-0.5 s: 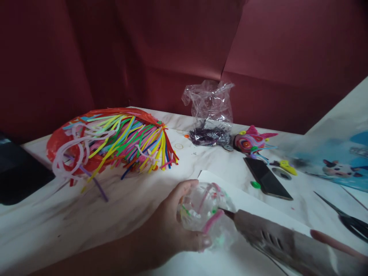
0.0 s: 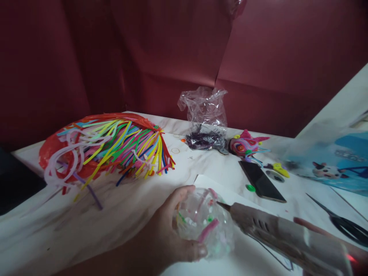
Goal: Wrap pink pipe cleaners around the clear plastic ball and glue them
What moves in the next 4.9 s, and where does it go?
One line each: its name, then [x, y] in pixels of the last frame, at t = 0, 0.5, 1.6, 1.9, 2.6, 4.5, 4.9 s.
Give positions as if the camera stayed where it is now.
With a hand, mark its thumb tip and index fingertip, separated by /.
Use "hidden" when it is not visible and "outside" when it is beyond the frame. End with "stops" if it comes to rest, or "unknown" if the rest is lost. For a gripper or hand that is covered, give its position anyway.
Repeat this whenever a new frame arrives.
clear plastic ball: [203, 221] [191, 192] [204, 226] [205, 231] [209, 246] [199, 226] [192, 200]
pink pipe cleaner: [208, 228] [185, 195] [212, 239] [219, 262] [220, 258] [206, 229] [185, 199]
white hot glue gun: hidden [289, 220] [252, 248] [235, 262] stops
left hand: [210, 257]/[201, 195] [194, 204]/[178, 169] [220, 267]/[195, 192] [215, 269]/[194, 195] outside/[203, 206] [205, 251]/[192, 192] [177, 191]/[180, 171]

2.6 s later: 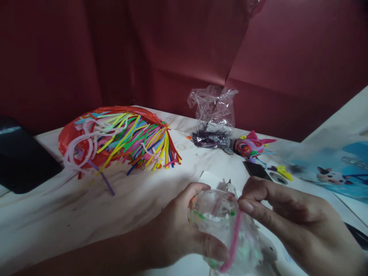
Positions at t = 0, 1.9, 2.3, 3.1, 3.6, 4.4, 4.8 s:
clear plastic ball: [223, 228] [215, 210] [208, 187] [202, 183] [205, 191] [204, 193] [202, 194]
pink pipe cleaner: [236, 236] [221, 212] [200, 186] [192, 185] [199, 188] [205, 191] [204, 188]
left hand: [237, 267]/[215, 196] [226, 227]/[205, 182] [196, 178]/[193, 163] [182, 164]/[197, 162] [192, 177]/[191, 169] [205, 192]/[192, 170] [208, 202]/[191, 171]

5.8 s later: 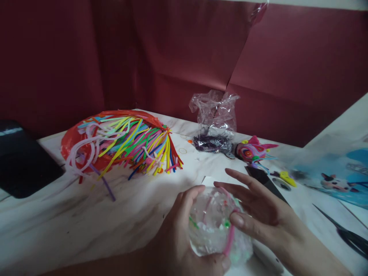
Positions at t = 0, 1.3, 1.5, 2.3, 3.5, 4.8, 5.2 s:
clear plastic ball: [219, 225] [220, 218] [218, 218] [210, 213] [213, 218] stops
pink pipe cleaner: [232, 228] [243, 217] [237, 209] [219, 203] [224, 205] stops
left hand: [226, 255]/[212, 191] outside/[215, 188] [225, 262]/[215, 187] [218, 234]/[203, 185] [220, 239]/[206, 187] [211, 233]/[208, 190] [216, 240]/[206, 189]
right hand: [230, 209]/[224, 173] [229, 229]/[229, 169] [222, 228]/[230, 172] [251, 208]/[227, 171] [246, 211]/[219, 179] [237, 220]/[218, 179] [238, 210]/[217, 178]

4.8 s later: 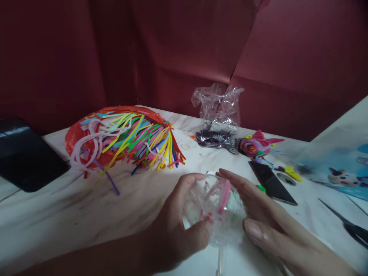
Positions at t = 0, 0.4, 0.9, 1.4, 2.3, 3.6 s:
clear plastic ball: [214, 210] [215, 210] [216, 212] [216, 211] [209, 204] [202, 189]
pink pipe cleaner: [224, 199] [225, 198] [227, 201] [225, 200] [207, 203] [206, 186]
left hand: [213, 225]/[210, 183] [218, 231]/[208, 183] [217, 230]/[206, 184] [219, 233]/[209, 184] [211, 203]/[204, 177] [209, 202]/[199, 162]
right hand: [240, 213]/[221, 173] [241, 203]/[220, 172] [241, 208]/[222, 172] [239, 209]/[222, 173] [235, 172]/[212, 172] unknown

